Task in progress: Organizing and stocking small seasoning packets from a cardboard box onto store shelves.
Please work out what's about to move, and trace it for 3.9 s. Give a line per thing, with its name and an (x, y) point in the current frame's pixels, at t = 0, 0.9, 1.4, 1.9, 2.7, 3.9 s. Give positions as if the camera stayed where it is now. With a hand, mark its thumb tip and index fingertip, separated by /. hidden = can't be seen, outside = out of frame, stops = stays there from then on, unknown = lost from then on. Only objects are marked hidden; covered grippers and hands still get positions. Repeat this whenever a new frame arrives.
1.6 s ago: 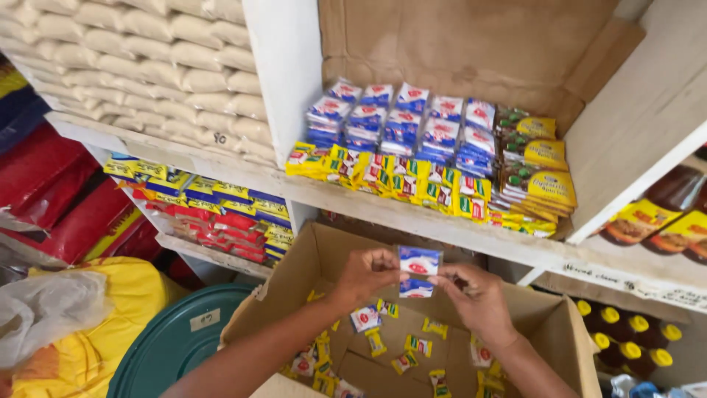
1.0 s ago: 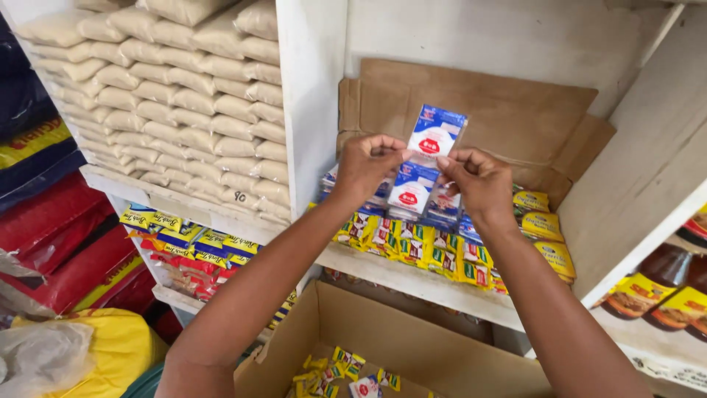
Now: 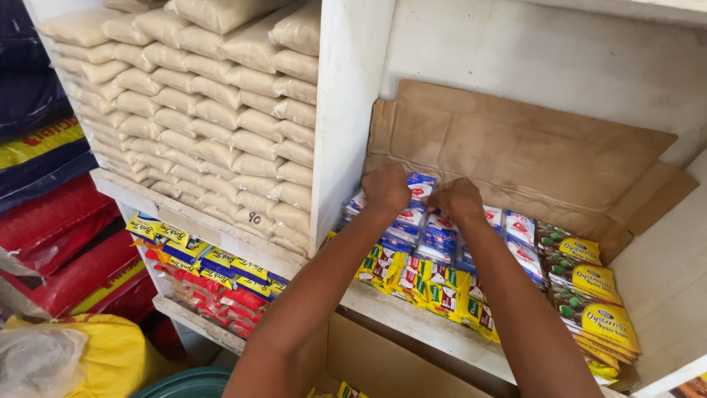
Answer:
left hand: (399, 185)/(396, 180) (452, 282)/(453, 281) outside outside outside outside
right hand: (425, 201)/(433, 206) (471, 320)/(470, 308) outside outside outside outside

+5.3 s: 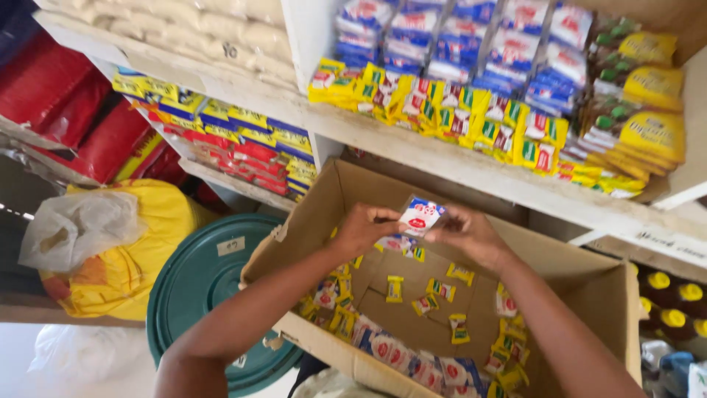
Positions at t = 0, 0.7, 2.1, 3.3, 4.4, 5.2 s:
blue and white seasoning packet strip: (419, 220) (424, 11) outside hidden hidden hidden
heap of blue and white seasoning sachets: (389, 352) (389, 352) (389, 352) (389, 352) (396, 329) (422, 243)
left hand: (404, 228)/(405, 223) (399, 3)/outside outside (422, 234)/(419, 231) (414, 238)/(409, 232) (404, 236)/(401, 234)
right hand: (429, 237)/(428, 225) (450, 7)/(450, 18) outside (413, 311)/(406, 301) (391, 334)/(394, 310) (429, 250)/(439, 233)

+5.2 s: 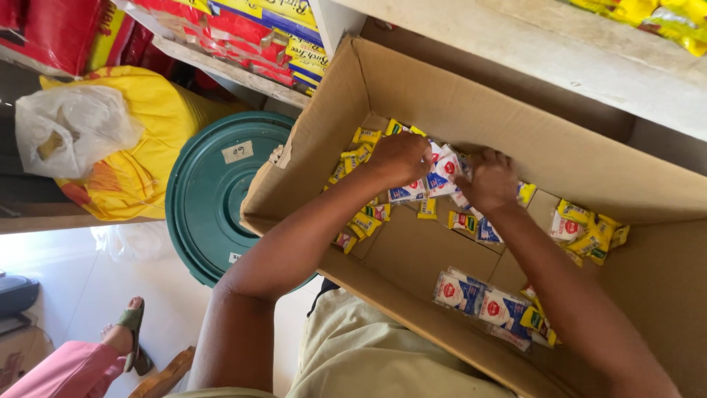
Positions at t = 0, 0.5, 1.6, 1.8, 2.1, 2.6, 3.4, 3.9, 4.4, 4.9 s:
blue and white seasoning packet strip: (425, 185) (425, 185) (421, 186) (416, 184) (417, 177) (425, 171) (431, 182) (427, 141) outside outside
heap of blue and white seasoning sachets: (447, 171) (436, 171) (501, 187) stops
left hand: (429, 168)/(424, 164) (408, 170)/(417, 148) (402, 192)/(399, 176) (401, 185)/(396, 166) (397, 193)/(393, 171) (416, 174)/(423, 162) (424, 179)/(426, 169) (416, 135)/(415, 136) outside outside
right hand: (455, 179)/(468, 159) (441, 167)/(443, 165) (461, 194)/(463, 201) (449, 198)/(453, 200) (449, 173)/(452, 165) (420, 181)/(422, 160) (444, 166)/(439, 159) (441, 140)/(439, 131) outside outside

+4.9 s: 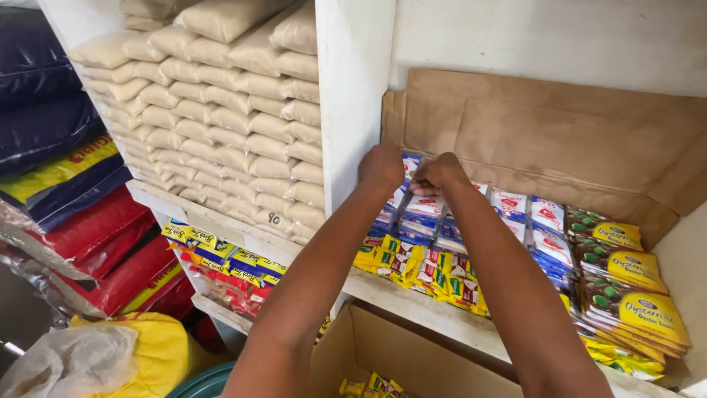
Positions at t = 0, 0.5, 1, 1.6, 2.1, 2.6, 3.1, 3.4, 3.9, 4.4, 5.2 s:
left hand: (393, 161)/(393, 160) (391, 166)/(392, 166) (390, 177)/(399, 172) outside outside outside outside outside outside outside outside
right hand: (413, 173)/(414, 176) (418, 174)/(419, 178) (470, 224)/(466, 212) outside outside outside outside outside outside outside outside

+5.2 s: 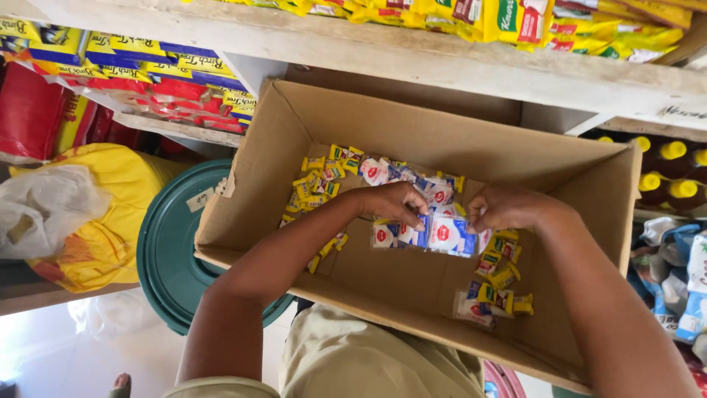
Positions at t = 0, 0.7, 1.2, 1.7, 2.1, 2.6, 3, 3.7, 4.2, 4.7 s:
bunch of blue and white seasoning packet strips: (434, 233) (427, 215) (429, 209) (437, 199) (422, 194) (434, 180) (432, 167) (422, 164) (473, 78) outside
left hand: (419, 231)/(421, 224) (429, 210)/(434, 206) (414, 219)/(421, 203) (419, 216)/(420, 216) (407, 157)/(427, 172) (435, 173)/(440, 150) (429, 155)/(431, 135) (411, 170)/(414, 159) (441, 90)/(443, 65) outside
right hand: (473, 234)/(481, 229) (430, 232)/(429, 223) (445, 210)/(442, 196) (467, 182)/(467, 167) (438, 227)/(421, 213) (438, 190)/(440, 158) (438, 173)/(445, 164) (435, 178)/(435, 163) (507, 69)/(501, 51) outside

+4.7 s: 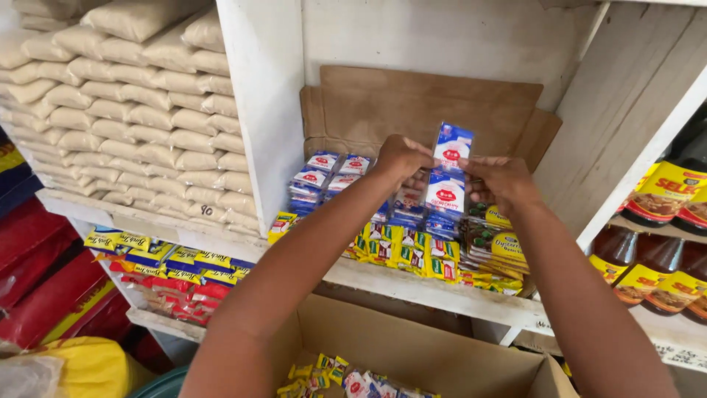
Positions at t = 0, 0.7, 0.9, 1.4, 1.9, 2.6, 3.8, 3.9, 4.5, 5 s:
bunch of blue and white seasoning packet strips: (449, 169) (443, 195) (447, 195) (449, 192) (449, 192) hidden hidden hidden hidden hidden
heap of blue and white seasoning sachets: (378, 388) (378, 388) (378, 388) (378, 388) (378, 388) (378, 388) (378, 388) (378, 388) outside outside
left hand: (438, 162)/(435, 159) (433, 187)/(429, 187) (433, 183)/(430, 187) (423, 172)/(421, 168) (422, 233)/(424, 234) (412, 372)/(410, 370) outside outside outside outside
right hand: (462, 162)/(461, 167) (452, 195)/(460, 200) (457, 192)/(465, 200) (477, 185)/(483, 197) (480, 211)/(474, 213) (445, 344)/(444, 339) outside outside outside outside

